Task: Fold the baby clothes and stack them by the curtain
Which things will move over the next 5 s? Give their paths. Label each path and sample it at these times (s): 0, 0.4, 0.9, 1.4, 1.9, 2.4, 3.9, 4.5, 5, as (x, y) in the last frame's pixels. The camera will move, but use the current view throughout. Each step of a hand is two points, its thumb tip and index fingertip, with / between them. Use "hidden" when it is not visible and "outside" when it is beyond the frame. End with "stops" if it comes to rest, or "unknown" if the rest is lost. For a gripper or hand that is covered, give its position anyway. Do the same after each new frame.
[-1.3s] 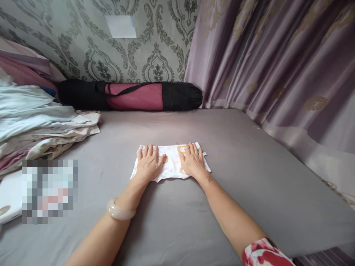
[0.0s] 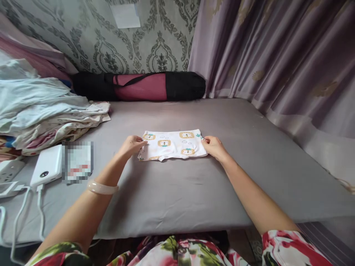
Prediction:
white baby shorts with orange lion print: (172, 145) (174, 145) (173, 143) (173, 153) (174, 153) (174, 153) (175, 154) (169, 156) (195, 147)
left hand: (148, 142)/(144, 141) (154, 137)/(145, 138) (151, 141)/(146, 143) (150, 146)/(146, 143) (173, 154)/(172, 144) (170, 152)/(169, 142) (150, 148)/(144, 147) unknown
right hand: (202, 141)/(202, 139) (195, 135)/(198, 136) (199, 142)/(198, 139) (203, 146)/(202, 143) (176, 155)/(174, 144) (181, 152)/(179, 142) (209, 147)/(206, 147) (204, 152)/(203, 150) (227, 147)/(227, 149)

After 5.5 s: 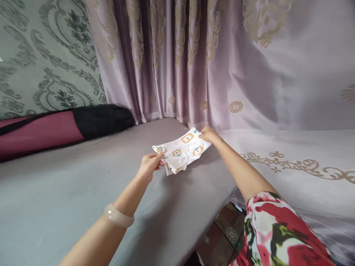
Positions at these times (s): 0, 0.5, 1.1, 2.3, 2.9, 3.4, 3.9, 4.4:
white baby shorts with orange lion print: (183, 151) (193, 147) (193, 149) stops
left hand: (167, 154)/(163, 158) (179, 153)/(178, 155) (181, 155)/(181, 159) (186, 159)/(185, 164) (186, 160)/(183, 167) (150, 188)/(147, 194) (116, 203)/(116, 211) (68, 203)/(77, 196)
right hand: (200, 137)/(200, 136) (207, 133)/(207, 131) (207, 136)/(206, 137) (209, 139)/(210, 139) (196, 140)/(199, 138) (179, 148)/(182, 144) (174, 154)/(175, 149) (145, 167)/(147, 158)

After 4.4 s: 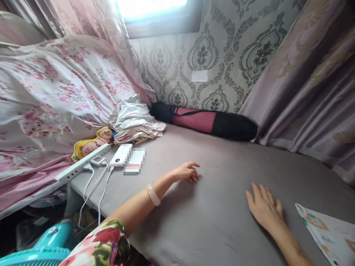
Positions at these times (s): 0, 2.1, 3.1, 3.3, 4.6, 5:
white long-sleeved baby shirt: (135, 118) (155, 119) (205, 158) (222, 163) (227, 177) (241, 180)
left hand: (198, 170)/(200, 168) (162, 100)/(161, 107) unknown
right hand: (250, 194)/(254, 186) (206, 180)/(209, 171) (230, 166)/(226, 161) (267, 161)/(262, 174) (241, 165)/(239, 170) (268, 166)/(267, 174)

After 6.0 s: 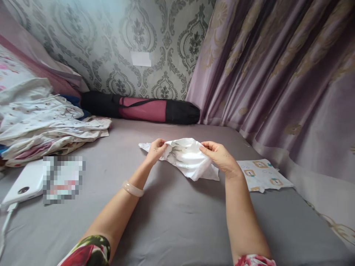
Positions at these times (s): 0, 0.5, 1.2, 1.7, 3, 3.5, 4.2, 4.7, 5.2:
white long-sleeved baby shirt: (187, 157) (165, 148) (175, 126) (170, 134) (165, 185) (166, 177) (166, 163) (165, 161) (165, 158)
left hand: (169, 143)/(167, 144) (143, 121)/(144, 122) (140, 95)/(140, 96) (148, 96)/(146, 98) (151, 142)/(145, 145) (152, 142)/(151, 144) (157, 136)/(155, 138) (158, 135)/(155, 135) (181, 145)/(184, 144)
right hand: (199, 147)/(198, 146) (198, 136)/(199, 137) (206, 97)/(204, 101) (205, 100)/(203, 103) (189, 145)/(189, 149) (185, 146)/(185, 148) (179, 138)/(178, 138) (178, 137)/(178, 136) (201, 162)/(205, 156)

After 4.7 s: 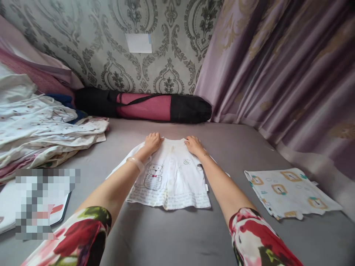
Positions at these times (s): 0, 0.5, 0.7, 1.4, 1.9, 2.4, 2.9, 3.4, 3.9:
left hand: (162, 139)/(158, 139) (189, 151)/(192, 149) (194, 152)/(197, 149) (196, 152)/(198, 148) (203, 157)/(199, 148) (206, 159)/(198, 146) (204, 158)/(197, 146) (188, 153)/(184, 143) (121, 159)/(117, 159)
right hand: (186, 141)/(185, 140) (215, 175)/(218, 165) (220, 176)/(217, 167) (231, 172)/(230, 171) (236, 159)/(235, 157) (230, 156)/(228, 151) (206, 155)/(208, 150) (217, 159)/(219, 153) (187, 151)/(189, 144)

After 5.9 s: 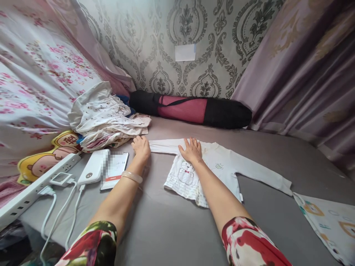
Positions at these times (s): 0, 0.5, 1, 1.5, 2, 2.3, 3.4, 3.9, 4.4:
left hand: (147, 141)/(147, 139) (184, 148)/(183, 143) (165, 146)/(164, 141) (171, 150)/(171, 145) (171, 150)/(171, 146) (170, 150)/(171, 147) (167, 159)/(165, 162) (176, 178)/(169, 179) (178, 179)/(179, 171)
right hand: (180, 146)/(185, 139) (182, 147)/(186, 139) (180, 146)/(185, 139) (207, 154)/(211, 148) (208, 149)/(215, 144) (219, 149)/(221, 145) (241, 193)/(239, 195) (238, 202)/(241, 198) (219, 189)/(217, 176)

